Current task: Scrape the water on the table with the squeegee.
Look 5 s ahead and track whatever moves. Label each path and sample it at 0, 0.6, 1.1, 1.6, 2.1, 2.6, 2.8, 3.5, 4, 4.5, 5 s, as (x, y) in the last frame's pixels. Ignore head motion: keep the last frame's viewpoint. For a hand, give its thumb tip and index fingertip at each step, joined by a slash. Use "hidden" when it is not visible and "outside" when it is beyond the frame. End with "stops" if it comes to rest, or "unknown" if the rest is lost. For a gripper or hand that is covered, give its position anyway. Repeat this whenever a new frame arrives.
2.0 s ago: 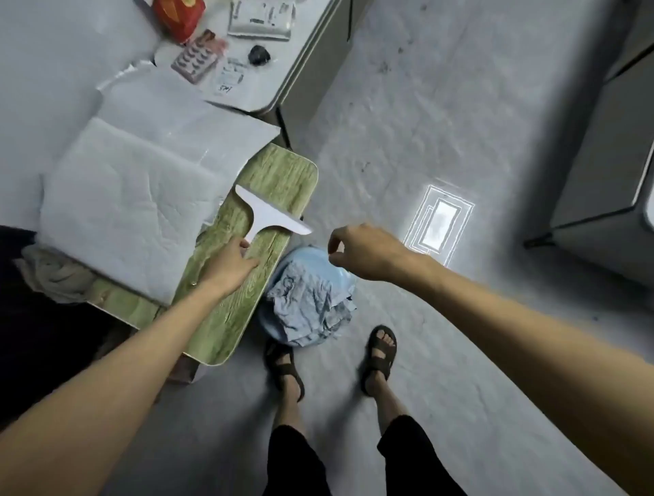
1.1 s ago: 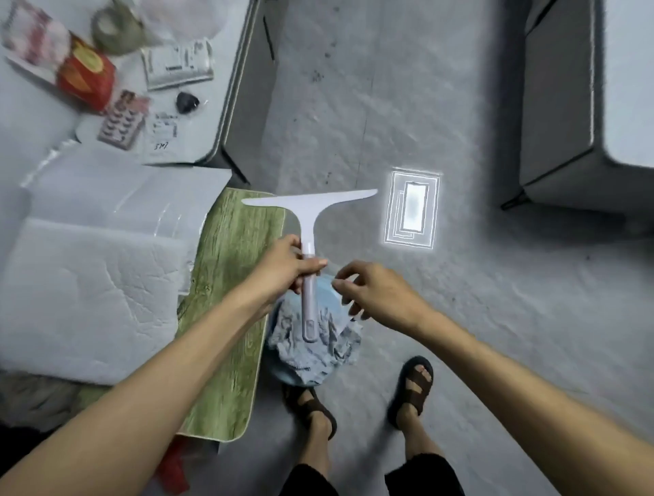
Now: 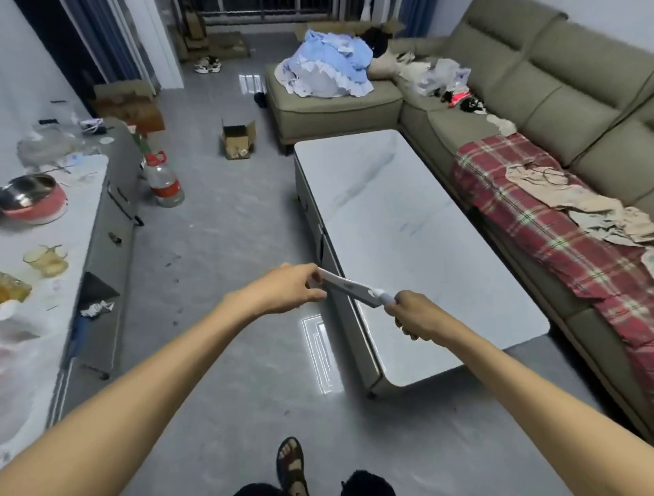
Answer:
white squeegee: (372, 297) (355, 171) (347, 127) (368, 117) (387, 123) (391, 123) (385, 129) (401, 132) (390, 128) (377, 128) (357, 122)
left hand: (325, 291)/(321, 283) (329, 147)/(328, 148) (320, 101)/(319, 106) (340, 96)/(340, 99) (350, 130)/(351, 129) (355, 139)/(354, 140) (354, 139)/(356, 140) (353, 139)/(354, 141) (352, 137)/(353, 140) (349, 136)/(350, 139) (338, 127)/(337, 124)
right hand: (382, 295)/(395, 318) (361, 174)/(364, 183) (349, 129)/(352, 134) (367, 117)/(370, 123) (384, 127)/(388, 129) (389, 129)/(393, 127) (384, 134)/(387, 131) (398, 134)/(401, 137) (388, 130)/(392, 131) (375, 133)/(380, 130) (359, 126)/(361, 124)

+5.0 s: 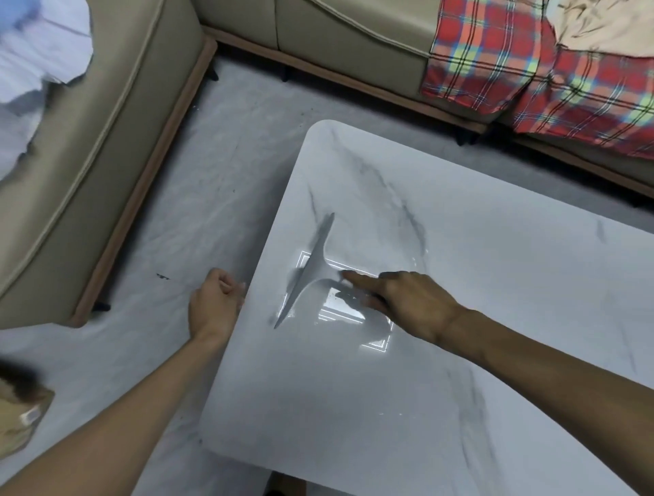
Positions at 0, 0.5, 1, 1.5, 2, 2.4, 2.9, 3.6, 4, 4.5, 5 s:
white squeegee: (322, 272) (356, 301) (279, 338) (360, 293) (269, 395) (363, 366) (234, 473) (324, 440) (304, 469) (426, 445) (225, 494)
left hand: (238, 287)/(232, 287) (268, 321)/(267, 306) (219, 317)/(219, 307) (256, 339)/(254, 325) (222, 370)/(215, 362) (238, 418)/(234, 405) (186, 435)/(185, 423) (215, 447)/(214, 432) (250, 453)/(251, 446) (268, 450)/(267, 438) (159, 478)/(162, 464)
right hand: (360, 293)/(341, 268) (399, 315)/(373, 297) (325, 341)/(295, 319) (404, 311)/(384, 286) (313, 391)/(286, 374) (415, 377)/(389, 355) (286, 465)/(264, 447) (373, 456)/(350, 427) (351, 468)/(327, 451) (489, 458)/(453, 427) (262, 472)/(239, 464)

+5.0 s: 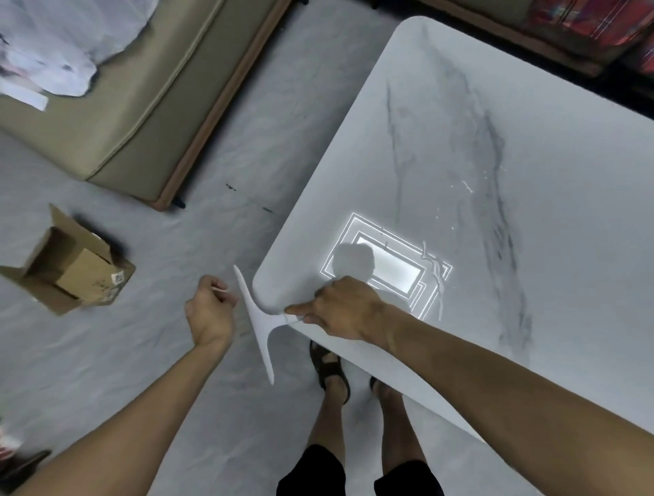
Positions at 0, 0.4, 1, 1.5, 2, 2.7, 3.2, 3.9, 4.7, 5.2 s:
white squeegee: (272, 320) (339, 283) (499, 291) (395, 362) (560, 350) (550, 356) (610, 110) (600, 138) (614, 137) outside
left hand: (220, 301)/(224, 290) (270, 301)/(269, 287) (335, 307)/(344, 300) (332, 328)/(343, 314) (397, 346)/(399, 336) (397, 346)/(397, 332) (450, 247)/(450, 238) (434, 228)/(419, 215) (434, 227)/(423, 214) (419, 243)/(419, 232)
right hand: (306, 312)/(286, 305) (382, 286)/(361, 276) (557, 319)/(536, 296) (436, 366)/(413, 351) (618, 362)/(585, 342) (599, 359)/(565, 347) (637, 134)/(616, 131) (641, 169)/(619, 147) (631, 177)/(625, 150) outside

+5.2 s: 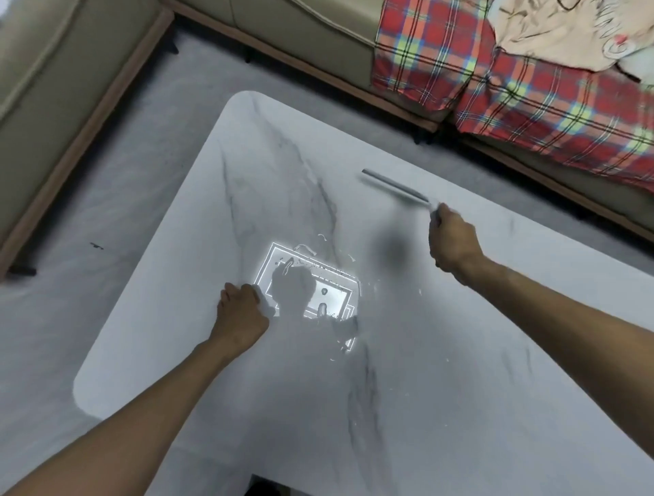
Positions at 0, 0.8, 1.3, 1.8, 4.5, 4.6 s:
white squeegee: (432, 204) (356, 297) (428, 214) (388, 288) (466, 337) (489, 356)
left hand: (252, 318)/(253, 306) (259, 360)/(260, 342) (279, 374)/(275, 355) (283, 368)/(274, 343) unknown
right hand: (436, 222)/(429, 226) (400, 335)/(380, 304) (438, 236)/(435, 238) (422, 337)/(409, 303) (510, 385)/(490, 348) (538, 403)/(518, 367)

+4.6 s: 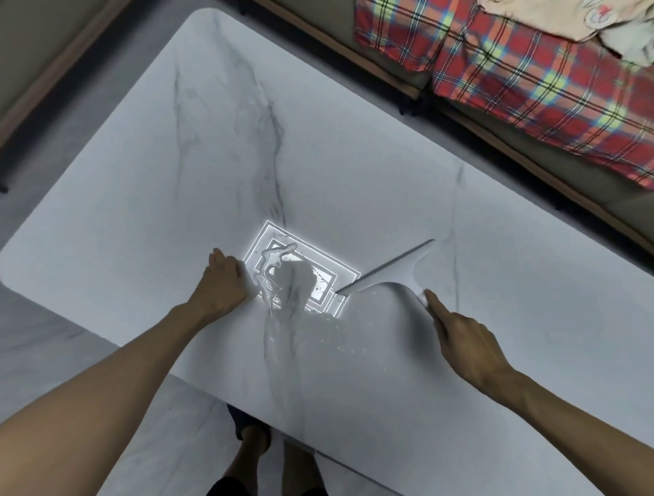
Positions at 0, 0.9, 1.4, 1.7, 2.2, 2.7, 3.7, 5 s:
white squeegee: (404, 275) (183, 345) (338, 303) (386, 328) (205, 375) (370, 405) (415, 427) (497, 241)
left hand: (237, 281)/(235, 268) (161, 325)/(157, 315) (204, 338)/(210, 321) (198, 333)/(204, 319) (173, 360)/(177, 347) (224, 384)/(230, 371) (266, 416)/(263, 394) (338, 324)/(331, 335)
right hand: (442, 321)/(429, 287) (235, 336)/(204, 326) (381, 329)/(367, 307) (425, 359)/(415, 334) (260, 386)/(232, 363) (414, 436)/(397, 404) (468, 446)/(440, 418) (511, 266)/(504, 252)

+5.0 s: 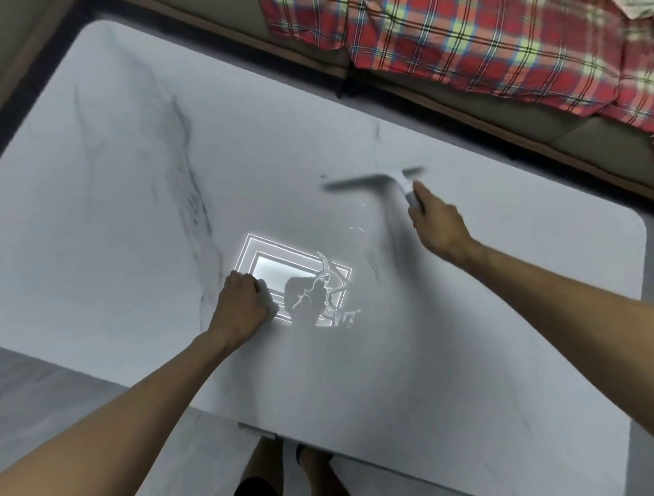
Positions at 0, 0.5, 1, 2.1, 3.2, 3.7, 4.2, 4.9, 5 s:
white squeegee: (398, 177) (384, 150) (438, 150) (358, 169) (398, 144) (317, 279) (381, 323) (351, 396) (384, 387)
left hand: (260, 293)/(253, 305) (263, 268)/(259, 253) (266, 269)/(262, 251) (267, 347)/(259, 326) (263, 350)/(257, 326) (258, 360)/(257, 338) (260, 374)/(256, 362) (267, 407)/(265, 394) (279, 414)/(275, 397)
right hand: (413, 197)/(409, 187) (398, 177)/(395, 164) (442, 169)/(439, 171) (375, 202)/(368, 175) (388, 173)/(391, 159) (363, 310)/(339, 282) (427, 340)/(401, 317) (401, 397)/(374, 380) (437, 393)/(409, 373)

